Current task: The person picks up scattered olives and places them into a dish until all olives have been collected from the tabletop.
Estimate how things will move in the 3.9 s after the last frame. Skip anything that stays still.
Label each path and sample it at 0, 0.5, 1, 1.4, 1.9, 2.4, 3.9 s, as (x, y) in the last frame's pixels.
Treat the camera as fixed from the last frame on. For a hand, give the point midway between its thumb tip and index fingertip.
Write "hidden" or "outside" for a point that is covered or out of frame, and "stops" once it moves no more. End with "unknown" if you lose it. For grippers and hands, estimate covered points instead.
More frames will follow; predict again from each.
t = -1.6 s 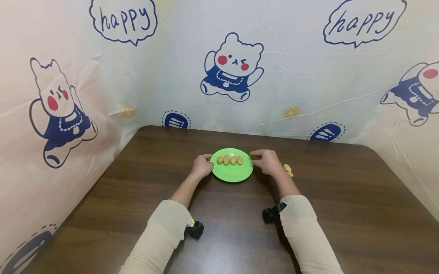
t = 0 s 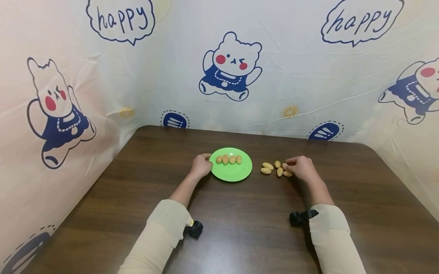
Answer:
yellow olive: (285, 167) (285, 166) (284, 163) (281, 159) (274, 157) (264, 155) (237, 150)
right hand: (279, 164) (279, 165) (277, 161) (274, 157) (268, 155) (258, 153) (229, 148)

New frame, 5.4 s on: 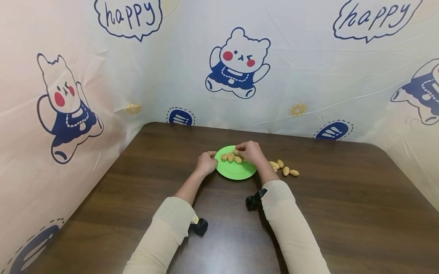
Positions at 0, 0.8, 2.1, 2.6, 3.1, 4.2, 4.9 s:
yellow olive: hidden hidden (271, 170) (271, 169) (271, 168) (266, 164) (256, 163)
right hand: (228, 150) (239, 150) (267, 167) (267, 169) (267, 168) (260, 164) (248, 162)

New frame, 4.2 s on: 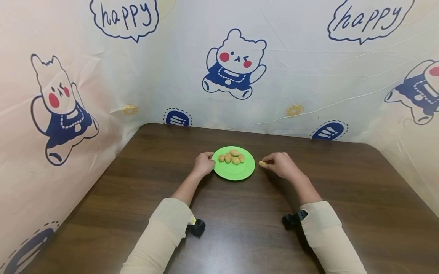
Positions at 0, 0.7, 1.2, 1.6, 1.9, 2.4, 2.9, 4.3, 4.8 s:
yellow olive: (263, 164) (253, 163) (241, 163) (233, 163) (231, 164) (226, 167) stops
right hand: (257, 165) (245, 163) (236, 162) (227, 163) (223, 163) (218, 168) (218, 168) (241, 164) (255, 162)

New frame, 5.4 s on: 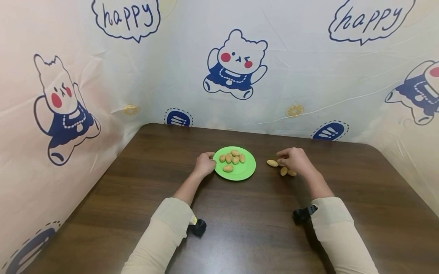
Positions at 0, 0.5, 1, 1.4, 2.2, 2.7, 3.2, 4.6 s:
yellow olive: (281, 162) (281, 163) (281, 163) (280, 163) (278, 159) (272, 157) (264, 157) (238, 167)
right hand: (272, 158) (275, 159) (275, 162) (275, 162) (273, 158) (266, 156) (258, 156) (231, 167)

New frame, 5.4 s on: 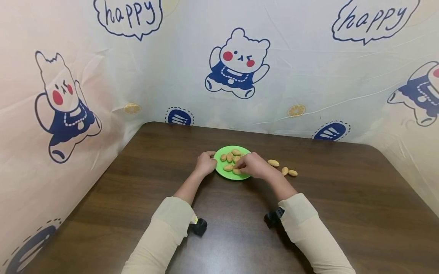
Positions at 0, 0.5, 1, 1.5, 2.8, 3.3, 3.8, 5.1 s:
yellow olive: (292, 173) (292, 173) (292, 173) (292, 173) (292, 173) (292, 173) (292, 172) (287, 165)
right hand: (228, 172) (229, 172) (233, 169) (241, 166) (276, 167) (285, 170) (286, 173) (281, 166)

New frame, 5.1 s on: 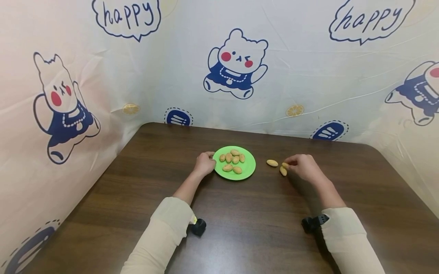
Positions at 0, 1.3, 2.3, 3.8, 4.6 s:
yellow olive: (286, 165) (259, 162) (243, 166) stops
right hand: (280, 166) (252, 162) (235, 165) (246, 164) (267, 163)

